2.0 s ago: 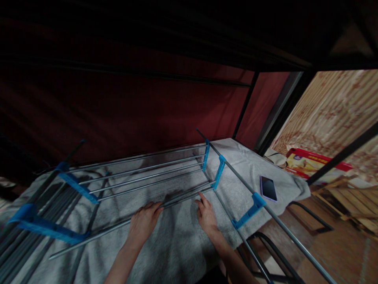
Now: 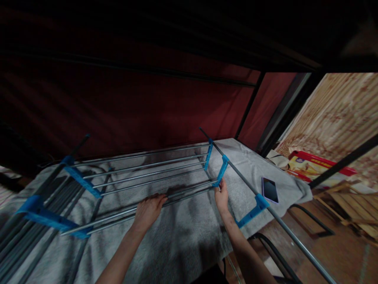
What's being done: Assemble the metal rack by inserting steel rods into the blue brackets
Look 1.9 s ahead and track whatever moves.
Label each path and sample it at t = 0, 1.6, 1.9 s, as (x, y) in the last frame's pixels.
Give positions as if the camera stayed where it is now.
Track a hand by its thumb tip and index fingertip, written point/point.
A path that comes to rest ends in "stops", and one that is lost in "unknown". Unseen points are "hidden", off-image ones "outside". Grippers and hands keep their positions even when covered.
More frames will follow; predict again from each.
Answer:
steel rod: (154, 205) (162, 203) (162, 202)
metal rack frame with blue brackets: (158, 185) (166, 185) (166, 184)
left hand: (164, 198)/(166, 197) (41, 233)/(69, 227) (49, 224)/(77, 225)
right hand: (216, 187)/(220, 178) (179, 199)/(171, 198) (176, 201)/(168, 198)

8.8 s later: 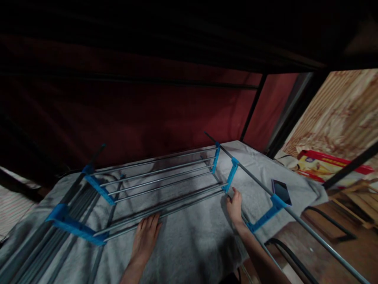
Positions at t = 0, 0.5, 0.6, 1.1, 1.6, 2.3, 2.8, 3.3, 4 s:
metal rack frame with blue brackets: (165, 188) (167, 188) (167, 188) (166, 189) (166, 188) (170, 191) (172, 191) (172, 190) (169, 194)
left hand: (159, 223)/(160, 214) (159, 220)/(160, 216) (159, 220)/(160, 216) (159, 220)/(160, 215) (157, 223)/(158, 215) (150, 227)/(152, 224) (151, 227)/(153, 223) (148, 232)/(150, 221) (96, 268)/(95, 267)
right hand: (229, 198)/(230, 190) (227, 196)/(223, 189) (227, 195)/(223, 189) (225, 194)/(223, 189) (224, 194)/(222, 186) (222, 198)/(226, 190) (222, 198)/(226, 190) (221, 198)/(228, 188) (129, 244)/(113, 236)

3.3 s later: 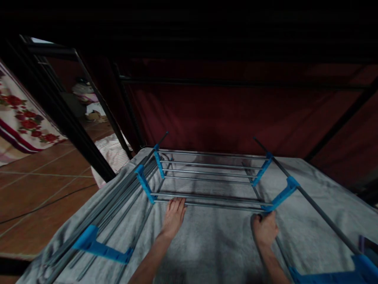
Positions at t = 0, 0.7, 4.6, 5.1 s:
left hand: (183, 209)/(186, 201) (149, 213)/(149, 213) (150, 209)/(155, 205) (149, 210)/(153, 205)
right hand: (260, 216)/(272, 209) (170, 210)/(162, 198) unknown

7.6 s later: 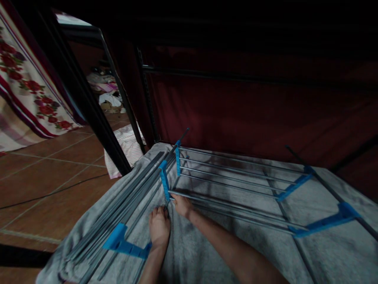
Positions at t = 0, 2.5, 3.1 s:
metal rack frame with blue brackets: (226, 192) (224, 184) (224, 186)
left hand: (164, 212)/(164, 209) (174, 192)/(169, 195) unknown

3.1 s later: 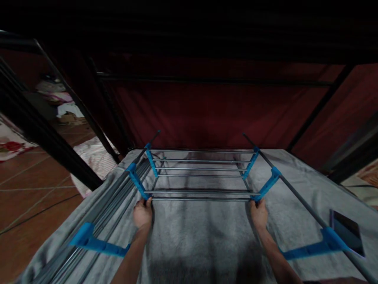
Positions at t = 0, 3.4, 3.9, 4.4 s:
steel rod: hidden (183, 170) (187, 194) (187, 193)
right hand: (254, 202)/(255, 200) (234, 224)/(229, 212) (243, 214)/(241, 205) (265, 190)/(268, 180)

